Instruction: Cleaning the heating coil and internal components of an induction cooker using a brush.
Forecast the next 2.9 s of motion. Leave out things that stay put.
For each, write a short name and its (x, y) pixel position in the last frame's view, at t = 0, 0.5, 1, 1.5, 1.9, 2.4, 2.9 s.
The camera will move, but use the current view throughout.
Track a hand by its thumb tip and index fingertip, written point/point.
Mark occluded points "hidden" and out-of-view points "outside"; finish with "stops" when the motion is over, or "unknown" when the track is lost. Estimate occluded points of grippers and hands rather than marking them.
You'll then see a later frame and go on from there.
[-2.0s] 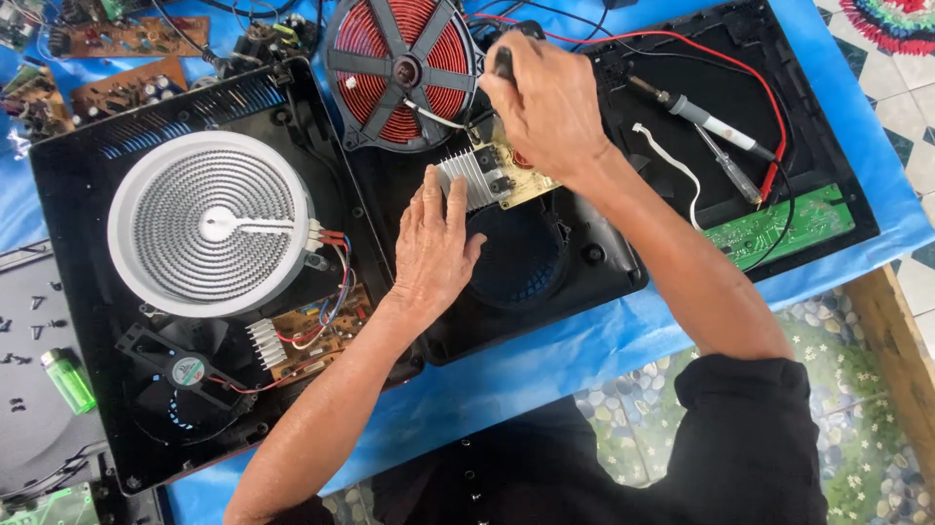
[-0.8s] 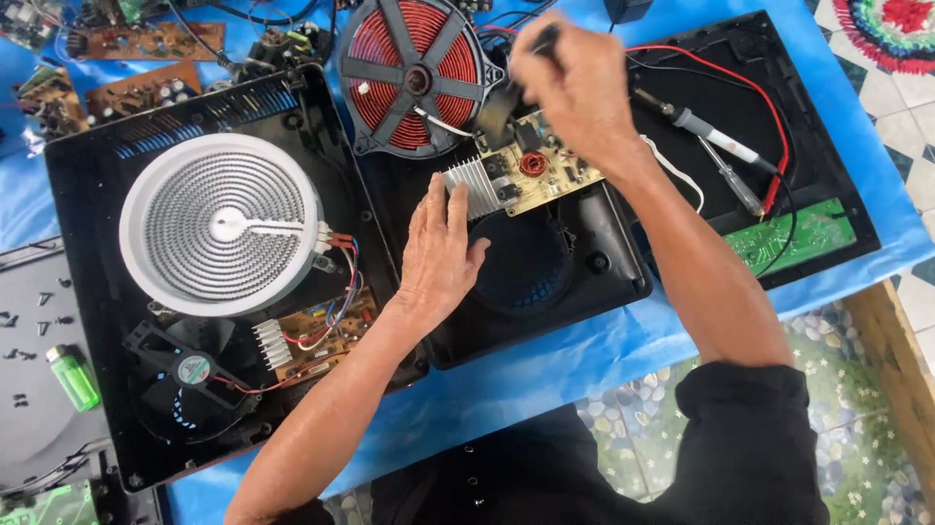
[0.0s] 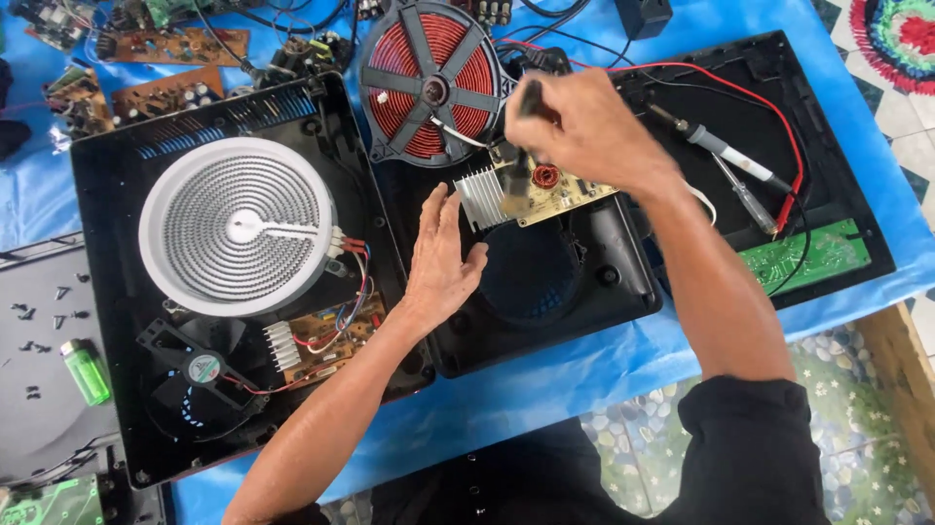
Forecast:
black-handled paintbrush: (523, 143) (491, 87) (431, 105) (442, 72) (457, 128) (658, 156) outside
left hand: (479, 247)/(462, 196) (472, 241)/(453, 190) (451, 239)/(435, 179) (455, 241)/(432, 177) (454, 238)/(428, 178) (475, 243)/(462, 190) (477, 238)/(473, 193)
right hand: (521, 126)/(514, 139) (485, 60)/(482, 72) (432, 114)/(450, 129) (436, 65)/(444, 80) (444, 108)/(450, 125) (655, 146)/(651, 152) outside

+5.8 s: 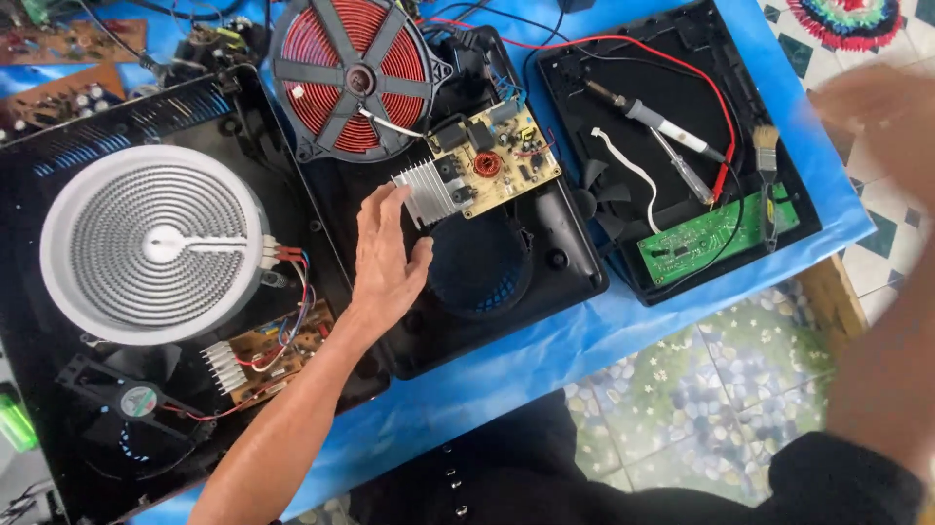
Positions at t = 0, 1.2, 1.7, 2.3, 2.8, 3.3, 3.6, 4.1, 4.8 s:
clear-handled tester screwdriver: (682, 168) (556, 141) (521, 168) (515, 180) (677, 134) (546, 143) (570, 129) (582, 117) (626, 157)
right hand: (785, 130)/(757, 135) (602, 110)/(589, 105) (517, 153)/(527, 139) (494, 181)/(500, 159) (725, 108)/(692, 115) (538, 131)/(555, 147) (552, 128)/(555, 129) (564, 119)/(573, 88) (609, 157)/(607, 142)

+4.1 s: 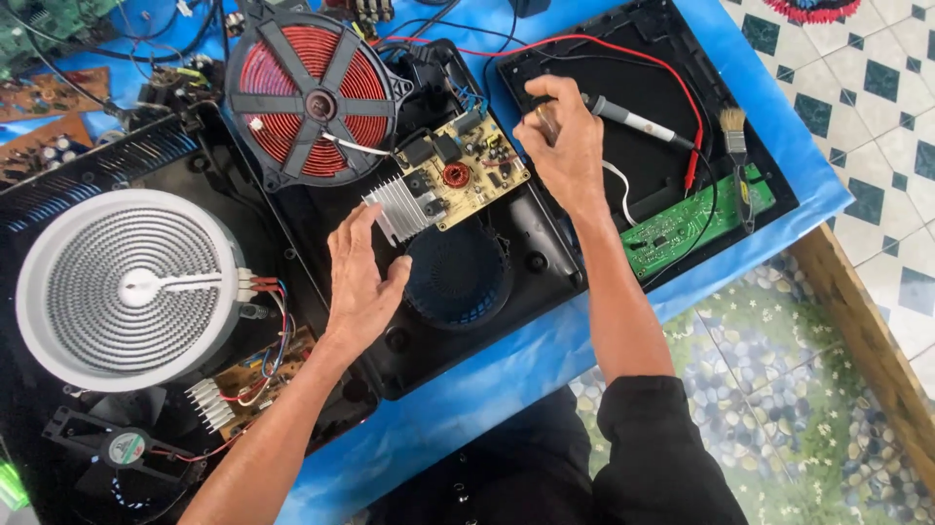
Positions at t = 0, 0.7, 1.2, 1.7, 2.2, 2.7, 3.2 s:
clear-handled tester screwdriver: (545, 121) (595, 156) (578, 170) (642, 178) (585, 174) (566, 177) hidden
left hand: (402, 258)/(384, 208) (406, 265)/(384, 210) (408, 262)/(379, 203) (355, 214)/(339, 166) (410, 247)/(370, 185) (399, 235)/(369, 178) (391, 206)/(373, 178)
right hand: (525, 125)/(530, 94) (576, 158)/(572, 144) (551, 170)/(561, 171) (605, 183)/(614, 178) (514, 176)/(531, 137) (509, 193)/(512, 152) (514, 175)/(498, 137)

